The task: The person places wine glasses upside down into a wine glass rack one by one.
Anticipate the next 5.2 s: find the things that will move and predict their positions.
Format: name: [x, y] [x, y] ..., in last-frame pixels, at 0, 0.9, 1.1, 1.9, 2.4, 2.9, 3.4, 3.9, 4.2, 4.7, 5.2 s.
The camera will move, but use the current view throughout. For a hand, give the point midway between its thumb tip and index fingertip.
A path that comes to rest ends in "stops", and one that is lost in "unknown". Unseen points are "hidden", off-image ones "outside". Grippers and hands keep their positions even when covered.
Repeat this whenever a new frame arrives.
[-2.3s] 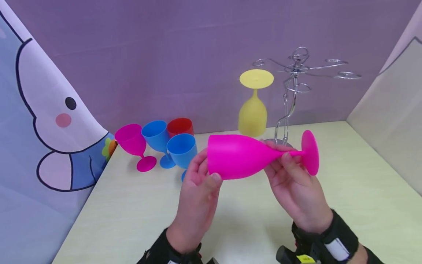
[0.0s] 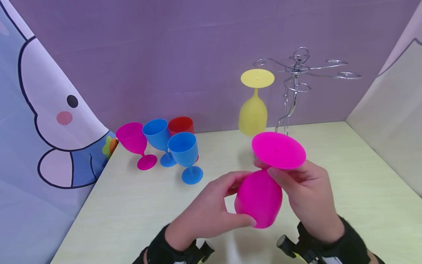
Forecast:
pink plastic wine glass: [264, 186] [233, 153] [238, 154] [242, 156] [245, 154] [281, 155] [318, 128] [315, 118] [305, 114] [292, 117] [293, 120]
left hand: [250, 190] [226, 165] [229, 165] [232, 165] [236, 165] [265, 165] [297, 139] [296, 127] [289, 125] [278, 128] [279, 131]
right hand: [262, 159] [248, 164] [246, 163] [246, 164] [249, 163] [281, 166] [314, 140] [312, 129] [305, 125] [292, 124] [293, 128]

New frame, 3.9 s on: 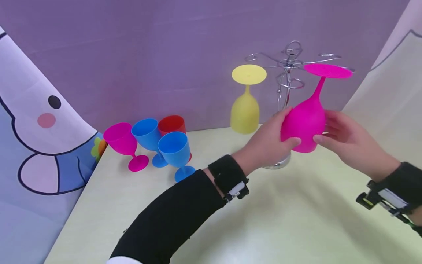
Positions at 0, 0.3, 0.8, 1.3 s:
pink plastic wine glass: [309, 115] [298, 111] [285, 114] [286, 118]
left hand: [289, 125] [282, 122] [272, 126] [273, 129]
right hand: [306, 126] [299, 122] [286, 122] [286, 126]

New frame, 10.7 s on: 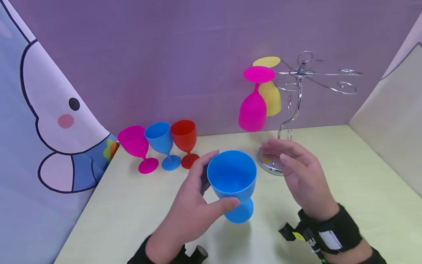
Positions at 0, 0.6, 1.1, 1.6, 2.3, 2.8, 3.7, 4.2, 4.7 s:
blue plastic wine glass: [234, 185] [228, 170] [221, 157] [218, 155] [232, 155] [241, 157] [246, 157] [259, 166] [265, 174]
left hand: [226, 171] [202, 155] [185, 148] [183, 148] [200, 152] [208, 156] [211, 156] [204, 154] [221, 163]
right hand: [271, 148] [261, 151] [259, 151] [258, 154] [267, 158] [273, 150] [278, 149] [288, 143] [280, 143]

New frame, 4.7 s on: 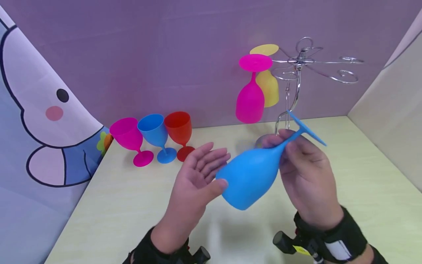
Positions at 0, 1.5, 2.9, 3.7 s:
blue plastic wine glass: [260, 169] [259, 181] [237, 160] [237, 160]
left hand: [215, 158] [250, 181] [230, 167] [229, 165]
right hand: [277, 137] [257, 155] [237, 163] [239, 162]

